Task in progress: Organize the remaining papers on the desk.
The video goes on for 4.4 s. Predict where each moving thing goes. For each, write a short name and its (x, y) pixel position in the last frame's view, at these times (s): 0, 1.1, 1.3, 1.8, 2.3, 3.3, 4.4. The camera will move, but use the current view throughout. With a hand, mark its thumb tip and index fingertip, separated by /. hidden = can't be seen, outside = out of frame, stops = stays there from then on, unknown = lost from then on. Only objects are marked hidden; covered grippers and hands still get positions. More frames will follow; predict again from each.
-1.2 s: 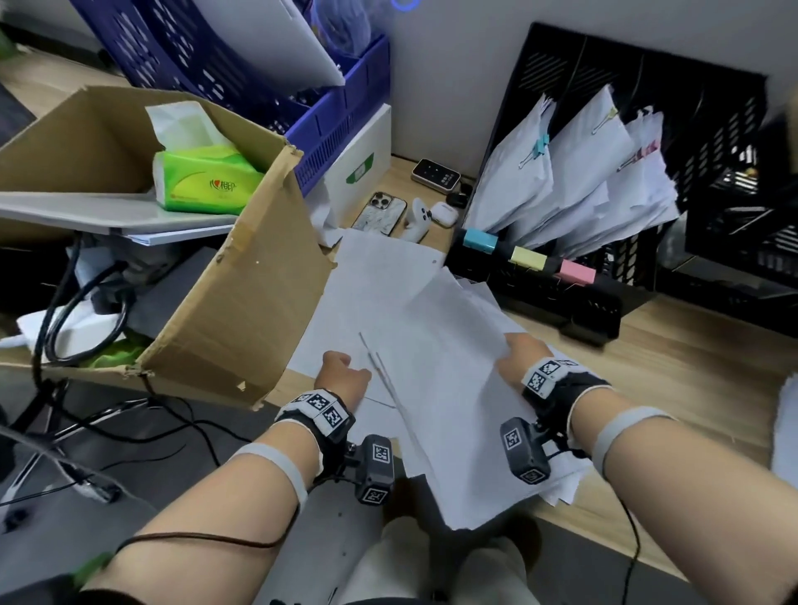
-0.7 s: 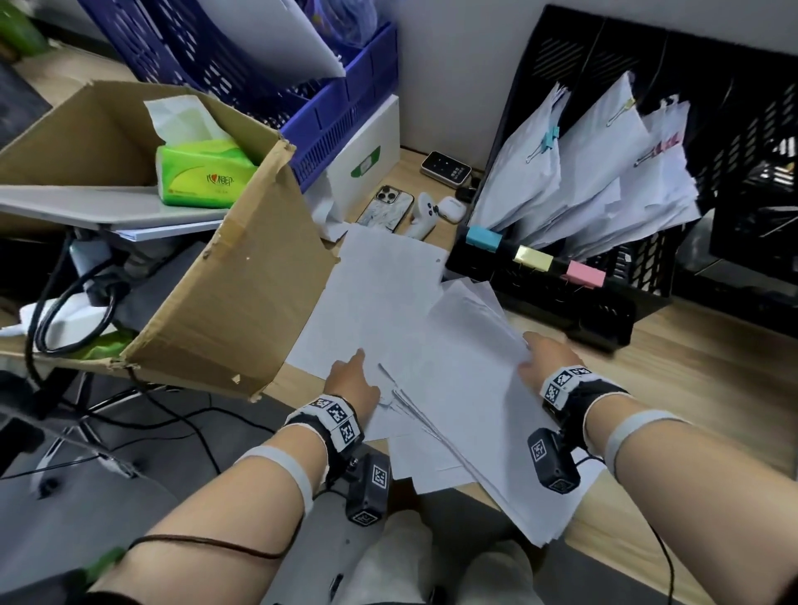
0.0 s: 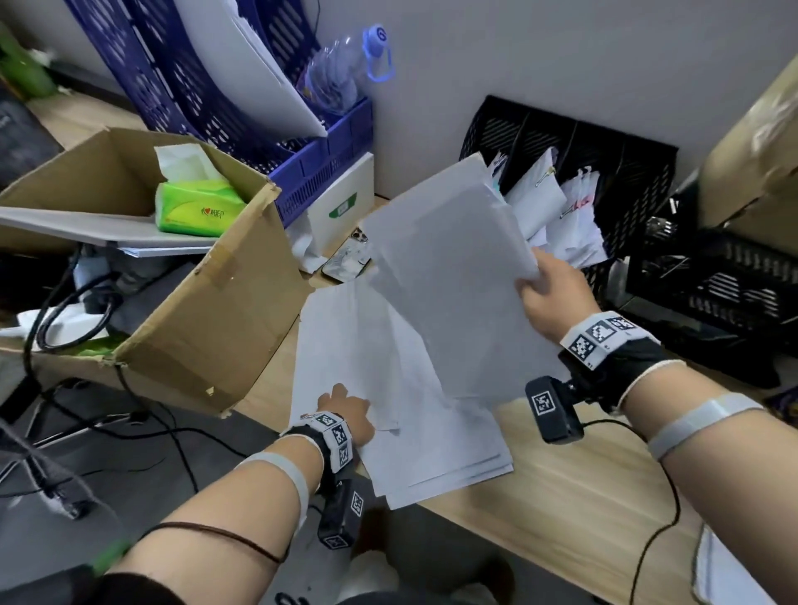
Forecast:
stack of loose white papers: (459, 281) (391, 410) (382, 390) (411, 216) (435, 319) (514, 334) (792, 548)
left hand: (360, 427)/(361, 416) (347, 406)/(333, 389) (350, 394)/(340, 388) (366, 284)/(358, 264) (409, 313)/(393, 284) (478, 331)/(477, 314) (753, 511)/(712, 467)
right hand: (524, 284)/(510, 266) (436, 392)/(440, 388) (426, 372)/(421, 353) (467, 281)/(474, 255) (479, 339)/(492, 312) (553, 385)/(549, 381) outside

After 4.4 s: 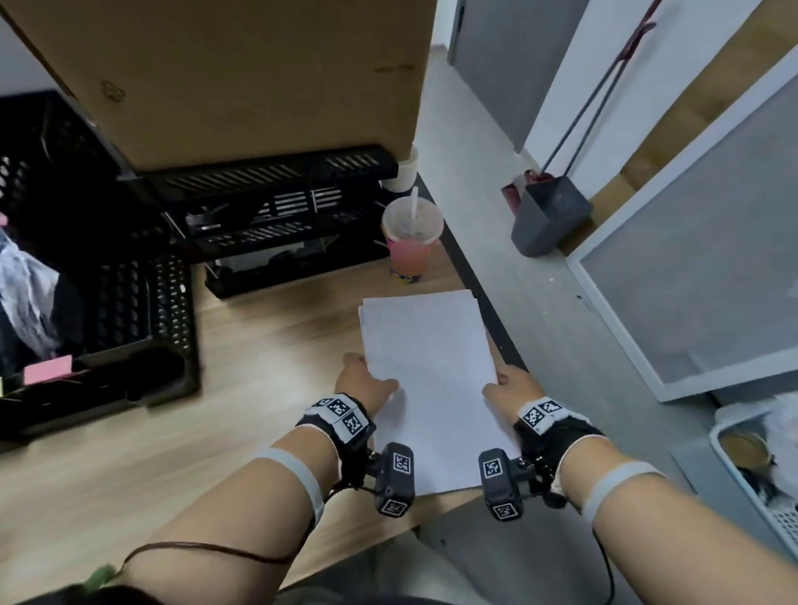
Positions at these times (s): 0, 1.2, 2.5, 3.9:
stack of loose white papers: (431, 387) (306, 298) (139, 268) (25, 232)
paper bundle with pink clip: (27, 293) (27, 293) (27, 293) outside
left hand: (393, 384)/(363, 365) (263, 328)/(239, 295) (86, 307)/(75, 277) outside
right hand: (490, 391)/(487, 381) (370, 324)/(369, 299) (192, 320)/(216, 343) (14, 255)/(68, 232)

